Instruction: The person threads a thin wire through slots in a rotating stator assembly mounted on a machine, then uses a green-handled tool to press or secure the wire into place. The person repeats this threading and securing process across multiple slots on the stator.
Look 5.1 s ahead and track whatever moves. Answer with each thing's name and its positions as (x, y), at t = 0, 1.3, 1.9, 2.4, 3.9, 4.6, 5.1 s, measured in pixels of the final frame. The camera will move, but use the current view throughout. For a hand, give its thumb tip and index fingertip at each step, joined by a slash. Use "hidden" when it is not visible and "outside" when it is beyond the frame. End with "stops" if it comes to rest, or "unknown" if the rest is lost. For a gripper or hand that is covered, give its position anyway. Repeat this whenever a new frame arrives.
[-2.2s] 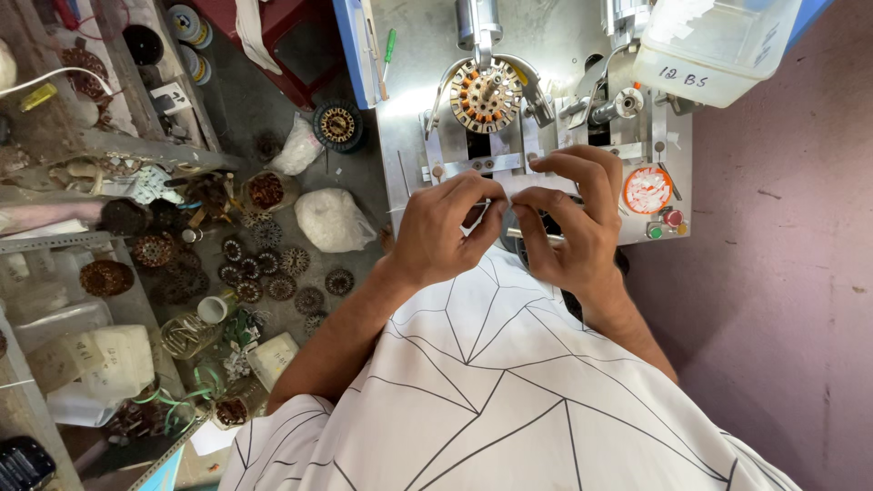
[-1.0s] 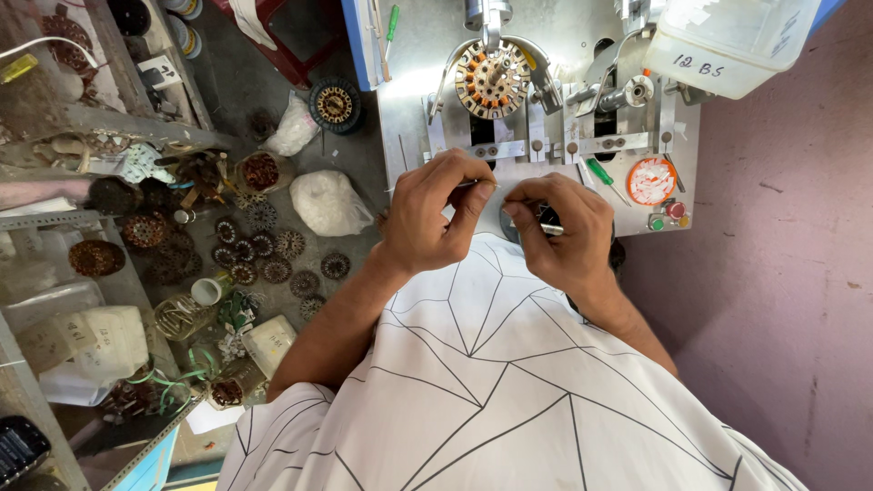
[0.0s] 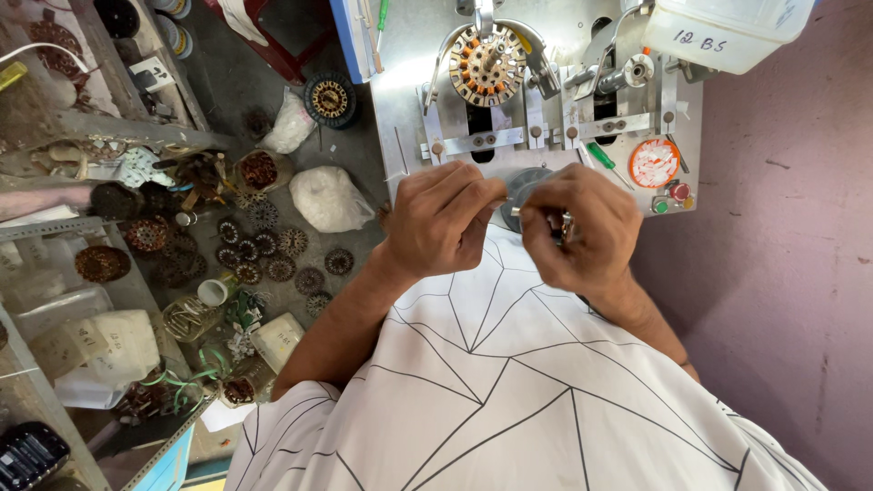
thin copper wire: (513, 202) (508, 195) (508, 196) (519, 188) (517, 193) (499, 176) (483, 141)
left hand: (503, 195)/(497, 195) (493, 188)/(492, 191) (499, 186)/(496, 190) (503, 188)/(500, 189) (508, 195)/(505, 200) (488, 175)/(489, 182) (482, 143)/(473, 149)
right hand: (534, 203)/(537, 200) (523, 200)/(528, 194) (524, 206)/(528, 201) (551, 180)/(554, 178) (590, 128)/(596, 122) (603, 123)/(602, 117) unknown

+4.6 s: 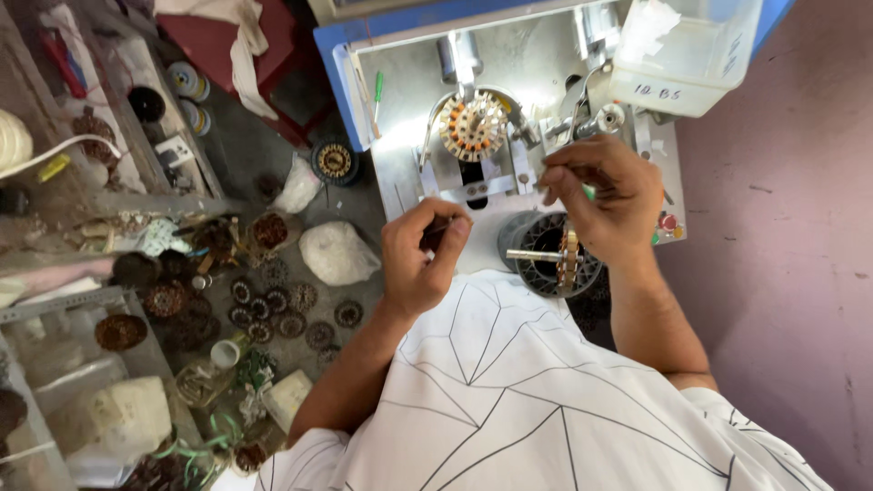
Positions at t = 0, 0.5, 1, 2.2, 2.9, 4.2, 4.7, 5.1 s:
thin copper wire: (472, 220) (458, 190) (470, 170) (482, 104) (480, 101) (487, 110) stops
thin white sleeve tube: hidden hidden outside (480, 143) (480, 142) (480, 154) stops
left hand: (462, 220)/(464, 225) (457, 192)/(450, 197) (462, 173)/(467, 177) (480, 96)/(484, 94) (476, 90)/(481, 94) (483, 98)/(483, 99) stops

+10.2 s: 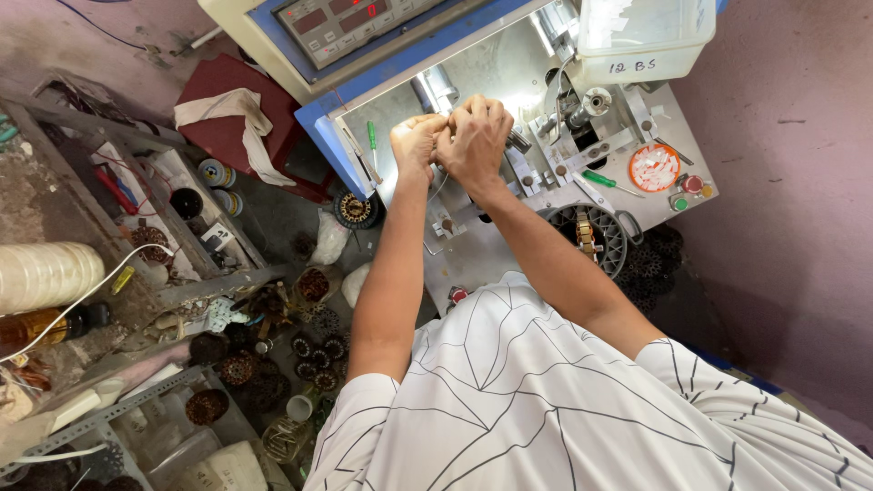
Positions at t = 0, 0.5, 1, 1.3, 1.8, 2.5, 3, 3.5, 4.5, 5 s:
thin copper wire: (447, 123) (447, 122) (434, 134) (424, 143) (429, 141) (436, 139) (454, 121) (459, 115) (456, 107) (457, 115)
thin white sleeve tube: (443, 179) (443, 178) (435, 185) (434, 197) (424, 207) (432, 180) (452, 161) hidden hidden hidden
small metal scissors: (607, 205) (607, 205) (607, 205) (607, 205) (607, 205) (607, 205) (607, 205) (607, 205) (620, 179) (617, 184)
left hand: (443, 117)/(441, 118) (441, 110)/(443, 122) (428, 123)/(429, 129) (419, 139)/(421, 144) (433, 152)/(437, 144) (432, 131)/(430, 130) (452, 120)/(441, 109) (462, 112)/(439, 103) (456, 105)/(434, 93) (457, 117)/(448, 112)
right hand: (446, 131)/(453, 129) (446, 129)/(453, 127) (448, 141)/(459, 122) (524, 167)/(525, 134) (548, 218)/(537, 192) (683, 182)/(689, 174) (669, 165)/(670, 156) (629, 176)/(632, 164) (616, 196)/(621, 194) (628, 192)/(632, 190)

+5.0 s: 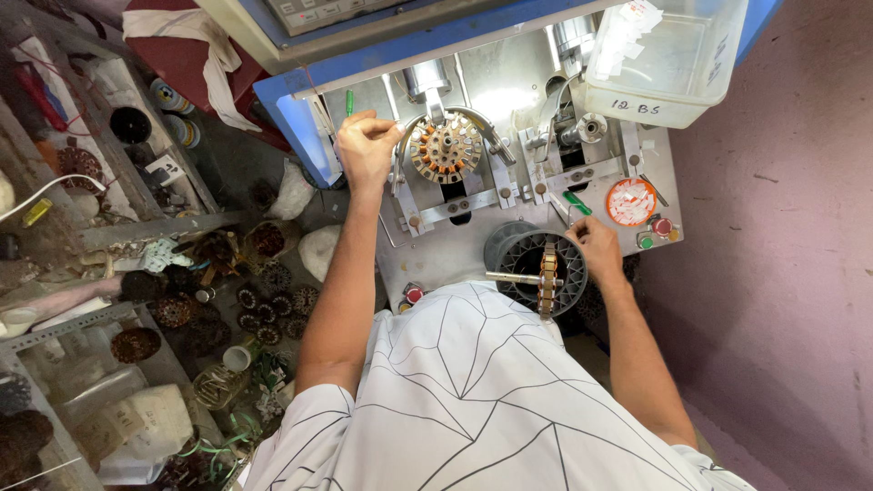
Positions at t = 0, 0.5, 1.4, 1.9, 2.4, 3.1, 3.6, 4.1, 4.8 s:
thin copper wire: (400, 127) (392, 129) (388, 126) (390, 126) (387, 122) (388, 120) (386, 105) (428, 139) (426, 147)
small metal scissors: (565, 217) (454, 118) (401, 88) (405, 99) (404, 93) hidden hidden (451, 143) (567, 262)
left hand: (399, 129)/(390, 121) (386, 126)/(382, 130) (387, 126)/(381, 130) (388, 124)/(383, 129) (388, 121)/(382, 127) (391, 117)/(371, 110) (389, 108)/(392, 91) (423, 150)/(426, 128) (425, 149)/(426, 144)
right hand: (568, 234)/(573, 231) (459, 140)/(453, 129) (413, 89)/(399, 77) (404, 94)/(394, 90) (399, 87)/(404, 78) (389, 50)/(388, 51) (402, 97)/(406, 102) (447, 143)/(453, 152) (588, 211)/(589, 201)

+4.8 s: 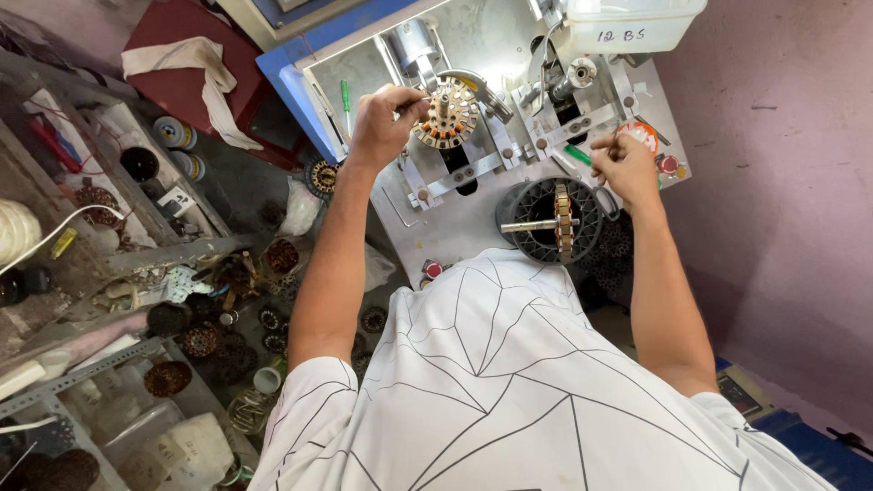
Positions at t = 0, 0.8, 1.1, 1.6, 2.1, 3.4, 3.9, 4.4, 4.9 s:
thin copper wire: (427, 101) (386, 81) (364, 75) (363, 74) (389, 78) (436, 84) (432, 83) (433, 87) (429, 96)
left hand: (426, 102)/(426, 99) (380, 79)/(384, 84) (357, 74)/(365, 80) (361, 74)/(369, 77) (386, 76)/(391, 75) (419, 84)/(420, 78) (430, 89)/(433, 86) (426, 99)/(432, 95) (427, 106)/(428, 101)
right hand: (593, 156)/(592, 147) (570, 187)/(580, 162) (579, 185)/(576, 178) (591, 126)/(589, 121) (443, 103)/(434, 104) (459, 102)/(459, 98) (438, 89)/(442, 81) (442, 85)/(443, 81) (435, 98)/(433, 96)

